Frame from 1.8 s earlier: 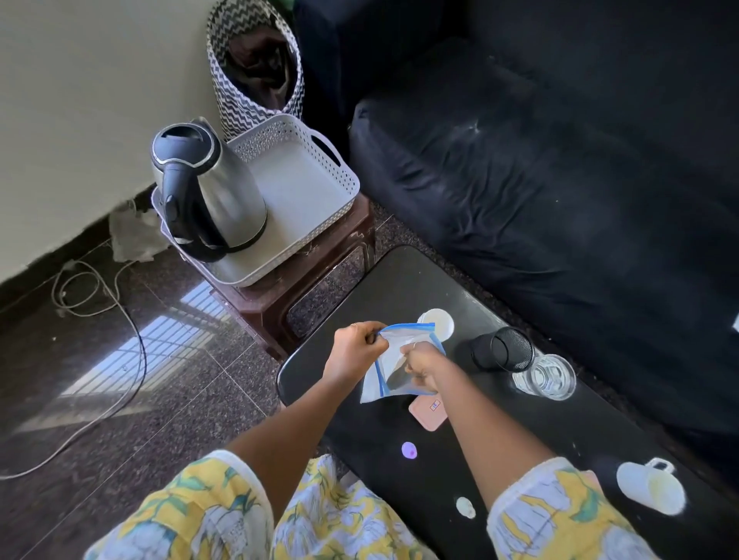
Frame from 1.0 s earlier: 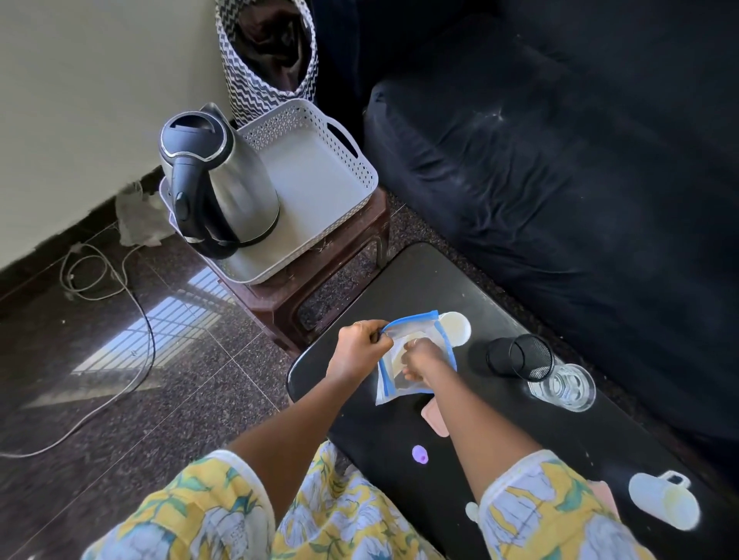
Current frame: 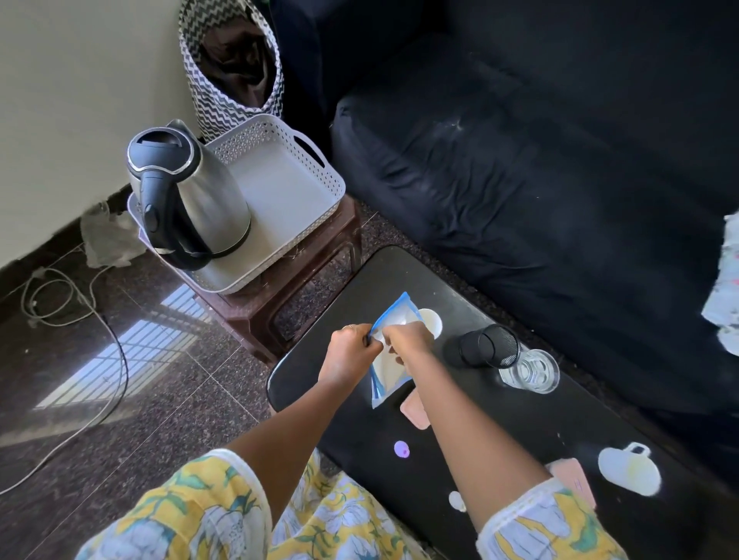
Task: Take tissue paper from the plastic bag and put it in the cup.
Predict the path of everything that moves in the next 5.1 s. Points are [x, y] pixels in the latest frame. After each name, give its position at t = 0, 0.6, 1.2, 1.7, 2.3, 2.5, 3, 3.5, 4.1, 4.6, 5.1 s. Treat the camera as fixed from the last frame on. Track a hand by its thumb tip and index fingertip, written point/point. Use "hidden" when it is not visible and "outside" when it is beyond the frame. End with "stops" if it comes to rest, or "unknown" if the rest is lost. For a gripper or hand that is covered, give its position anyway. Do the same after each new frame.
clear zip bag with blue seal: [390, 350] [398, 350] [388, 345] [383, 314] [381, 358] [381, 357] [390, 358] [382, 356] [388, 367] [386, 365] [393, 361]
white tissue paper: [393, 358] [446, 344] [402, 353] [385, 368] [403, 353] [404, 353] [411, 351] [406, 354] [420, 376] [419, 373] [452, 362]
left hand: [370, 341]/[362, 352] [382, 341]/[385, 320] [393, 348]/[396, 343] [391, 349]/[388, 350] [384, 336]/[390, 351] [381, 332]/[388, 347] [390, 339]/[400, 354] [391, 346]/[388, 353] [387, 351]/[392, 361] [393, 347]/[391, 357] [408, 348]/[400, 354]
right hand: [389, 337]/[390, 340] [456, 324]/[464, 321] [418, 337]/[417, 312] [384, 345]/[392, 335] [421, 346]/[421, 329] [424, 340]/[427, 337] [435, 354]/[443, 347] [417, 357]/[421, 347] [428, 369]/[427, 361] [430, 360]/[427, 356] [464, 372]/[465, 355]

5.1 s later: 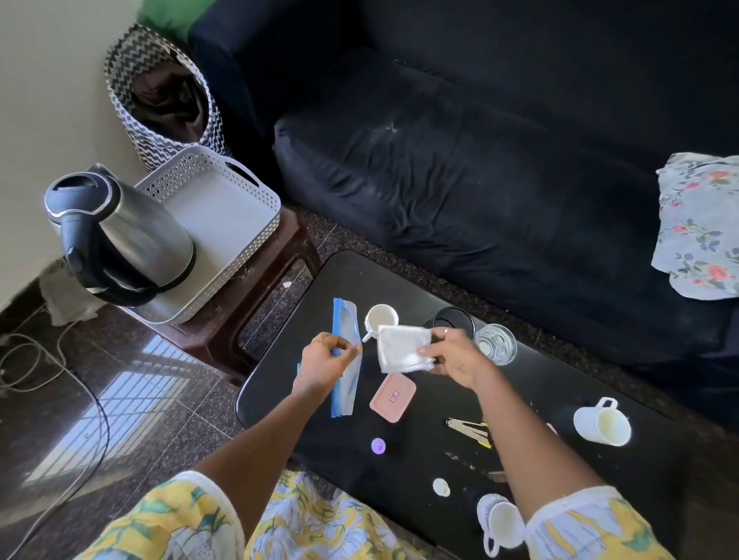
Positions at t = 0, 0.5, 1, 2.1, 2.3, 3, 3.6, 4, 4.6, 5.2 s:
clear zip bag with blue seal: [345, 358] [363, 362] [368, 367] [337, 338] [359, 364] [340, 374] [339, 390] [322, 380] [304, 357] [311, 299]
white tissue paper: [404, 349] [462, 329] [447, 329] stops
left hand: [357, 343]/[351, 350] [370, 349]/[372, 348] [374, 353]/[375, 349] [283, 308]/[329, 332] [298, 328]/[322, 350] [298, 368]/[305, 355] [278, 388]/[292, 381] [282, 370]/[284, 365] [272, 367]/[270, 334] [291, 314]/[287, 294]
right hand: [417, 356]/[415, 340] [485, 332]/[482, 320] [459, 326]/[467, 323] [369, 316]/[376, 312] [377, 306]/[386, 312] [374, 361]/[383, 322] [372, 375]/[363, 364] [370, 346]/[353, 350] [344, 363]/[346, 334] [345, 296]/[353, 284]

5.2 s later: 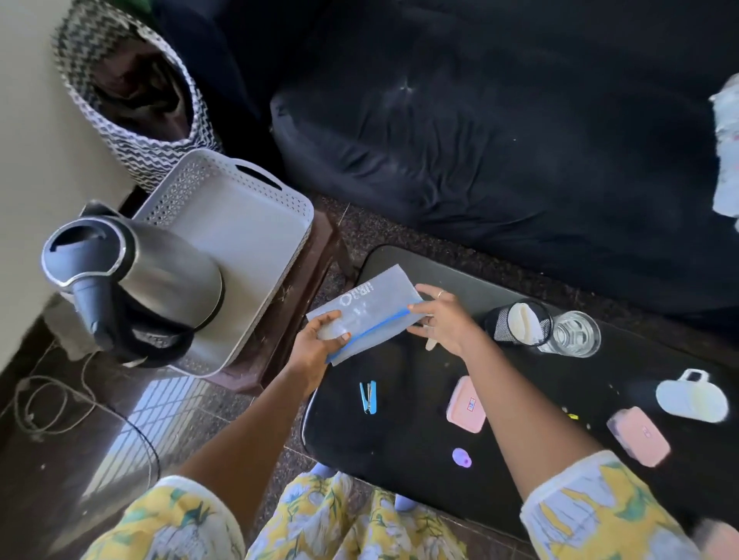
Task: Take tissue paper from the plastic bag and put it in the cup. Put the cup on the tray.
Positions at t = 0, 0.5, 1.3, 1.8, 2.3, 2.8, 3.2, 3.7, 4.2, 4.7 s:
white tissue paper: [523, 323] [523, 323] [515, 326] [579, 387] [619, 360] [607, 349] [606, 344] [604, 344] [612, 348] [612, 348]
dark translucent cup: [518, 324] [518, 324] [515, 329] [575, 389] [617, 363] [610, 351] stops
left hand: [351, 338]/[341, 316] [370, 366]/[352, 327] [461, 339]/[460, 327] [549, 366]/[546, 347] [583, 366]/[563, 301] [576, 358]/[566, 305] [575, 359]/[565, 306] [574, 357]/[563, 305] [579, 357]/[556, 304] [569, 407]/[537, 357]
right hand: [407, 308]/[410, 289] [431, 286]/[423, 273] [506, 351]/[519, 305] [570, 415]/[582, 360] [607, 381]/[628, 337] [594, 369]/[618, 328] [592, 363]/[619, 322] [592, 363]/[619, 323] [593, 370]/[638, 326] [612, 429]/[642, 406]

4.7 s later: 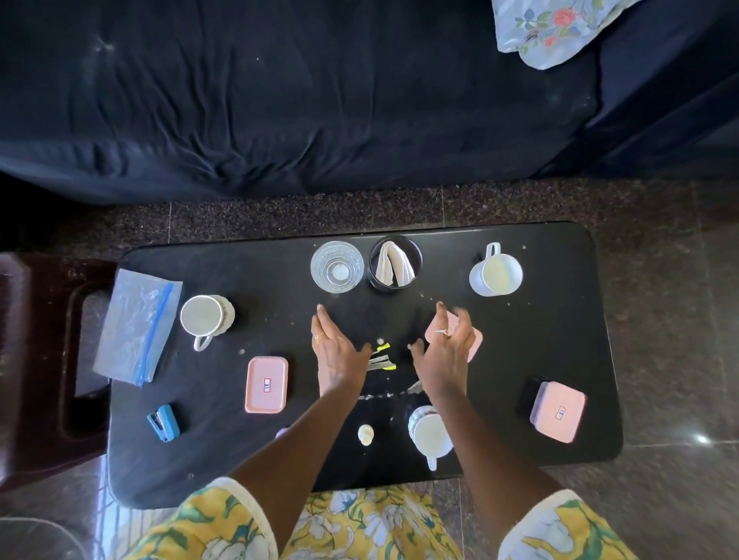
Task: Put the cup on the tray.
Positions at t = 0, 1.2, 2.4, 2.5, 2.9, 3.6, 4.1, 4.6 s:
white mug: [207, 316] [207, 316] outside outside outside outside stops
white mug: [495, 274] [459, 300] outside outside outside stops
left hand: [368, 343]/[318, 307] [225, 338]/[153, 333] outside outside outside outside [182, 360]/[161, 338] [290, 409]/[260, 373]
right hand: [419, 345]/[441, 309] [436, 324]/[445, 297] outside outside outside outside [212, 357]/[210, 335] [387, 425]/[420, 395]

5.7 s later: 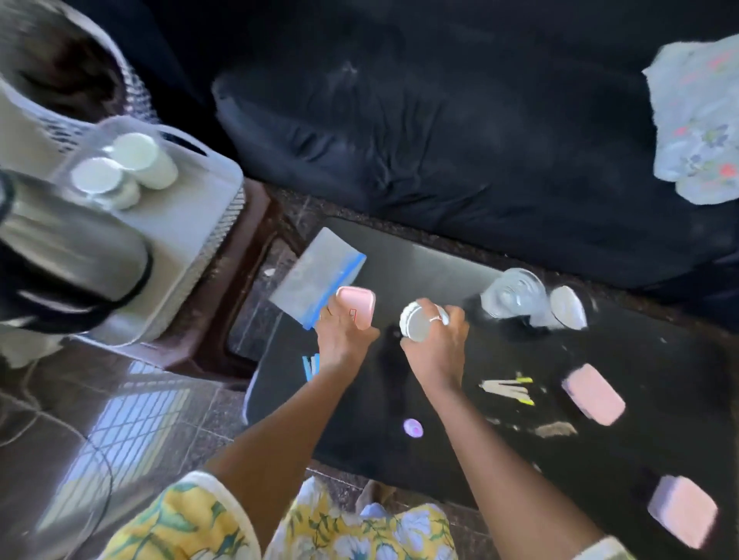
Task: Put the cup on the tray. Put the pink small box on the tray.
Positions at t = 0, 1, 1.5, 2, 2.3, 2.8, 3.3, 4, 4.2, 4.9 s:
white mug: [420, 321] [183, 167] [190, 172] stops
small pink box: [354, 306] [172, 201] [170, 199] [161, 208] stops
small pink box: [593, 394] [593, 394] [593, 394] [593, 394] [593, 394] [593, 394] [596, 400] [554, 390] [505, 367] [189, 215]
small pink box: [684, 509] [684, 509] [684, 509] [684, 509] [684, 509] [684, 509] [689, 508] [588, 423] [544, 389] [252, 188]
left hand: [373, 330]/[339, 300] [169, 207]/[163, 199] [161, 211]/[140, 208] [238, 208]/[199, 179] [363, 271]/[366, 243] [590, 420]/[602, 397] [582, 427]/[614, 383] [538, 397]/[555, 358] [494, 378]/[502, 339] [205, 236]/[158, 197]
right hand: [410, 340]/[415, 305] [192, 194]/[197, 150] [194, 190]/[195, 149] [265, 196]/[261, 188] [380, 285]/[384, 273] [606, 440]/[614, 432] [649, 494]/[705, 495] [565, 447]/[603, 412] [523, 416]/[557, 377] [264, 213]/[256, 159]

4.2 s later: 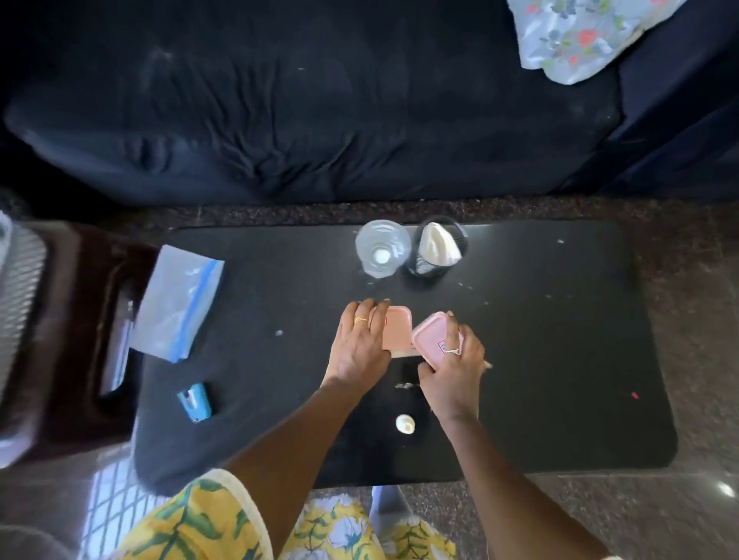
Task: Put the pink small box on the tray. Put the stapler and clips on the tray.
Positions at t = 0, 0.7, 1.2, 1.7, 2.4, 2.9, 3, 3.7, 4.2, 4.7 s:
small pink box: [391, 329] outside outside outside outside outside stops
small pink box: [436, 338] [10, 235] outside outside outside outside stops
small blue stapler: [194, 403] [194, 403] [194, 403] [194, 403] [194, 403] [194, 403] [194, 403] [204, 391] [214, 394] [186, 386]
grey and yellow clips: [414, 350] [414, 350] [414, 350] [414, 350] [414, 350] [414, 350] [414, 350] [411, 349] [411, 343] [332, 339]
left hand: [384, 344]/[381, 300] outside outside [4, 334]/outside [18, 298]/outside [25, 321]/outside [84, 335]/[57, 297] [220, 391]/[189, 394] [222, 400]/[204, 394] [193, 393]/[179, 379]
right hand: [424, 372]/[445, 321] [41, 258]/outside outside outside outside/[2, 252] [78, 287]/[81, 271] [136, 307]/[145, 292] [399, 352]/[416, 333] [402, 338]/[430, 327] [332, 337]/[335, 318]

